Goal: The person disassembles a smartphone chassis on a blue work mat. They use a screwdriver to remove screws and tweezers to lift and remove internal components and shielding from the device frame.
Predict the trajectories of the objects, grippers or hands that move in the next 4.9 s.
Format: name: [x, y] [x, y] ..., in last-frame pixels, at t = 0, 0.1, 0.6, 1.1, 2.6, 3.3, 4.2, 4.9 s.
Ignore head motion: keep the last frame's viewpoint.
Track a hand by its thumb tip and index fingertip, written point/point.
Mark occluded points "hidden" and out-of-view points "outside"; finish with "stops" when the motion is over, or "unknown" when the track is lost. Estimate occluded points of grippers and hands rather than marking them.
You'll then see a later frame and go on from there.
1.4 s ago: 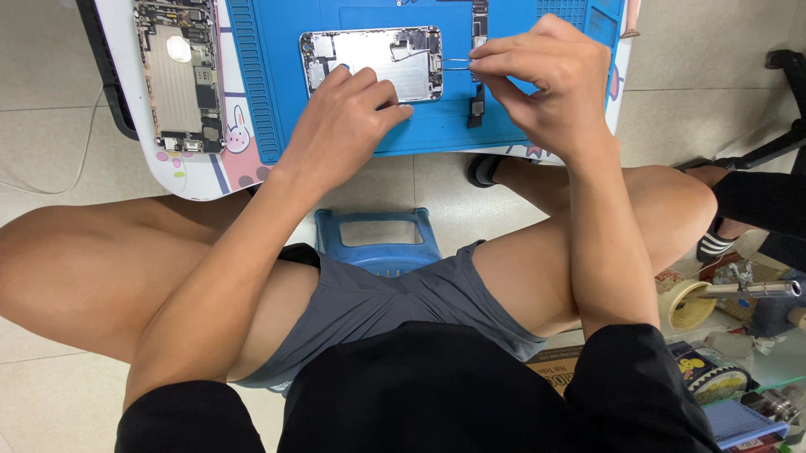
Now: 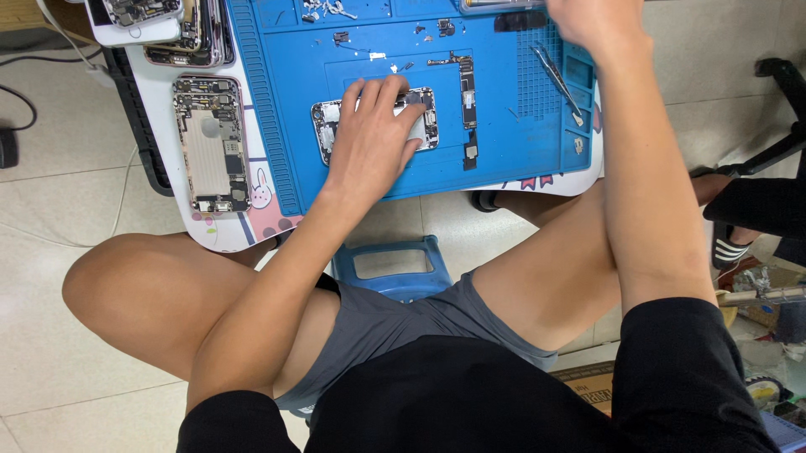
gray precision screwdriver: hidden hidden [503, 82] [481, 90] [464, 98] [456, 107] stops
right hand: outside outside [499, 78]/[501, 78] [458, 93]/[479, 86] [440, 98]/[459, 93] [436, 94]/[456, 98] [444, 99]/[452, 90] [456, 115]/[454, 89]

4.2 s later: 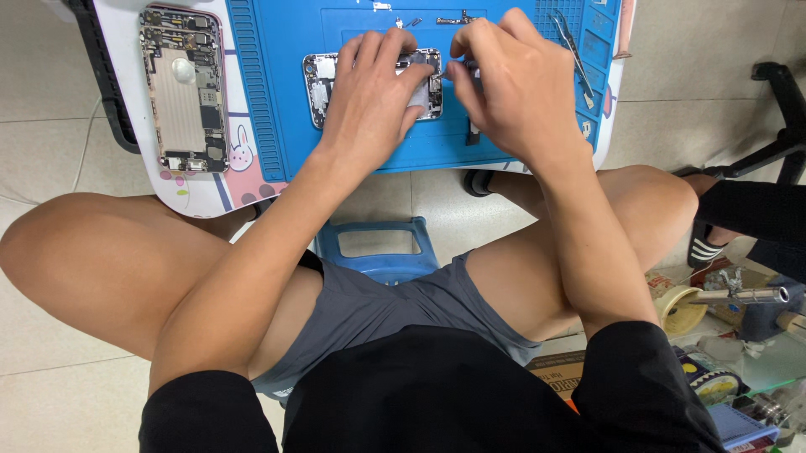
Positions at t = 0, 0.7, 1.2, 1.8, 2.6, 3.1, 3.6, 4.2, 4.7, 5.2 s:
gray precision screwdriver: [470, 67] [465, 66] [474, 67] [468, 79] [467, 79] [464, 81] [471, 80] [470, 78] [463, 82] [461, 83]
right hand: [456, 62]/[466, 52] [466, 82]/[468, 50] [467, 71]/[476, 52] [461, 84]/[469, 67] [460, 83]/[467, 69] [443, 67]/[468, 71] [452, 65]/[467, 67] [452, 62]/[472, 68] [447, 61]/[470, 77] [426, 75]/[463, 63]

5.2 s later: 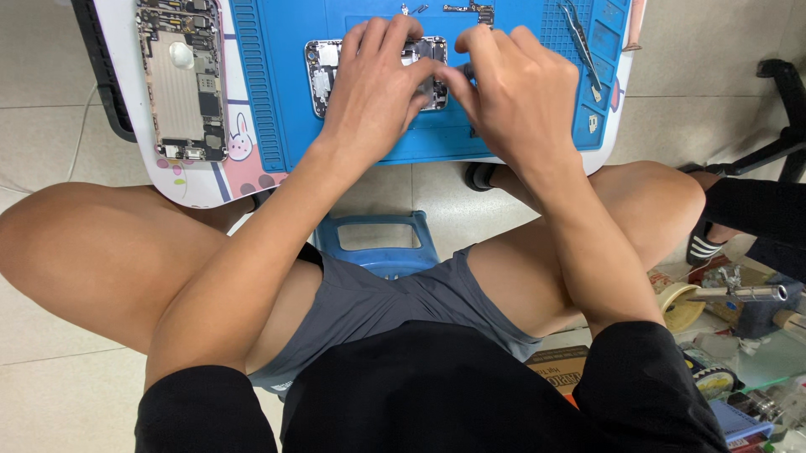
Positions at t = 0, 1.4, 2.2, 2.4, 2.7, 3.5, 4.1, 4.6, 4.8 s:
left hand: [422, 96]/[428, 68] [423, 99]/[438, 63] [432, 87]/[433, 58] [438, 90]/[435, 61] [440, 87]/[438, 65] [432, 77]/[434, 59] [440, 80]/[436, 69] [436, 75]/[433, 70] [435, 73]/[430, 69]
right hand: [433, 63]/[471, 51] [468, 74]/[471, 55] unknown

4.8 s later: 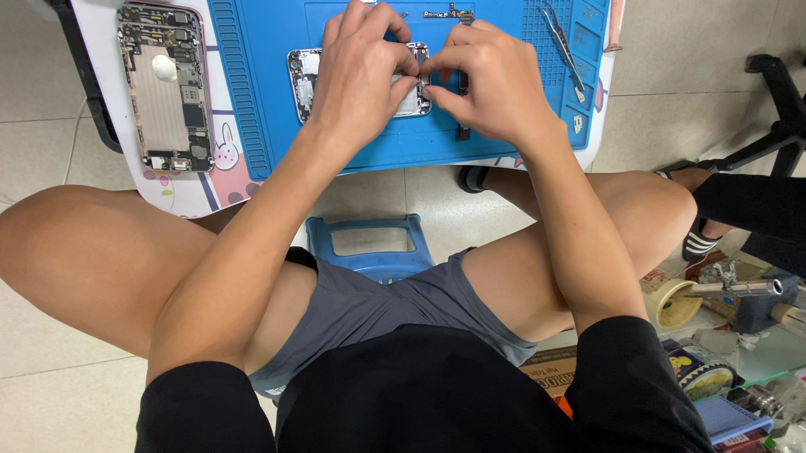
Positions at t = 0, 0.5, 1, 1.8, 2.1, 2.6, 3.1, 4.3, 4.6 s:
small silver metal bracket: [422, 79] [422, 81] [419, 80] [416, 113] [414, 115] [417, 105] [414, 112] [399, 121] [403, 121]
left hand: [416, 77]/[411, 74] [419, 79]/[410, 75] [412, 74]/[406, 72] [411, 113]/[426, 115] [408, 114]/[419, 116] [406, 110]/[411, 109] [408, 113]/[410, 111] [387, 124]/[395, 123] [385, 122]/[394, 124]
right hand: [425, 89]/[424, 75] [423, 91]/[424, 78] [427, 89]/[426, 77] [412, 123]/[416, 107] [408, 124]/[410, 106] [423, 97]/[419, 100] [422, 111]/[425, 114] [407, 117]/[413, 126] [421, 116]/[417, 118]

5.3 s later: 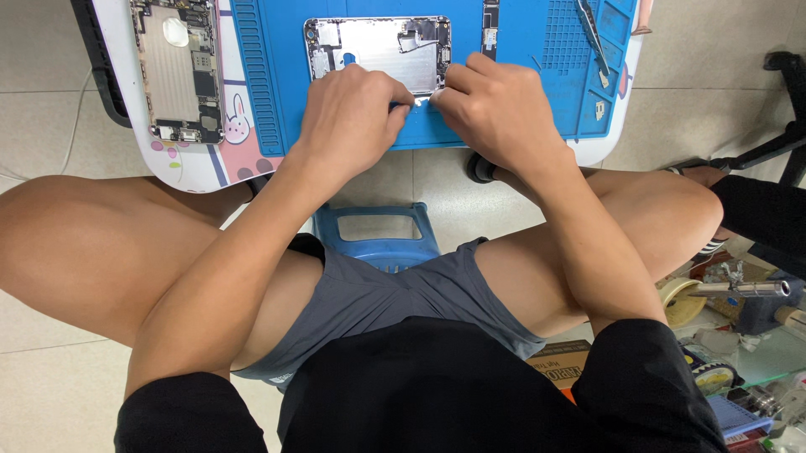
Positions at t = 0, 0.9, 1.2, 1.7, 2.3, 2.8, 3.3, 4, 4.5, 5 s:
left hand: [401, 105]/[408, 101] [404, 99]/[390, 115] [411, 101]/[393, 108] [412, 95]/[396, 102] [409, 97]/[395, 106] [415, 78]/[408, 72] [417, 78]/[417, 43] [417, 77]/[413, 48] stops
right hand: [458, 85]/[462, 111] [456, 88]/[456, 111] [456, 87]/[453, 106] [439, 93]/[446, 94] [445, 80]/[450, 92] [473, 49]/[473, 51] [444, 53]/[448, 50] [445, 44]/[452, 47] [454, 43]/[455, 39] [445, 49]/[446, 49]

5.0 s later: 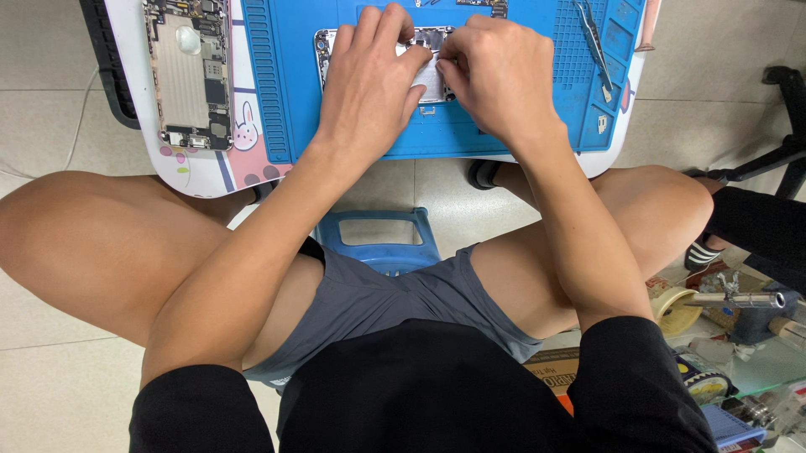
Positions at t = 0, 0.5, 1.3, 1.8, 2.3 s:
tiny phone component with thin cable: hidden [434, 58] [423, 50] [443, 60] [446, 72]
left hand: [423, 87]/[418, 55] [424, 90]/[422, 52] [409, 90]/[406, 57] [443, 81]/[453, 75] [437, 77]/[440, 77]
right hand: [451, 58]/[452, 59] [444, 68]/[448, 75] [438, 51]/[450, 60] [452, 58]/[446, 61] [457, 67]/[449, 67]

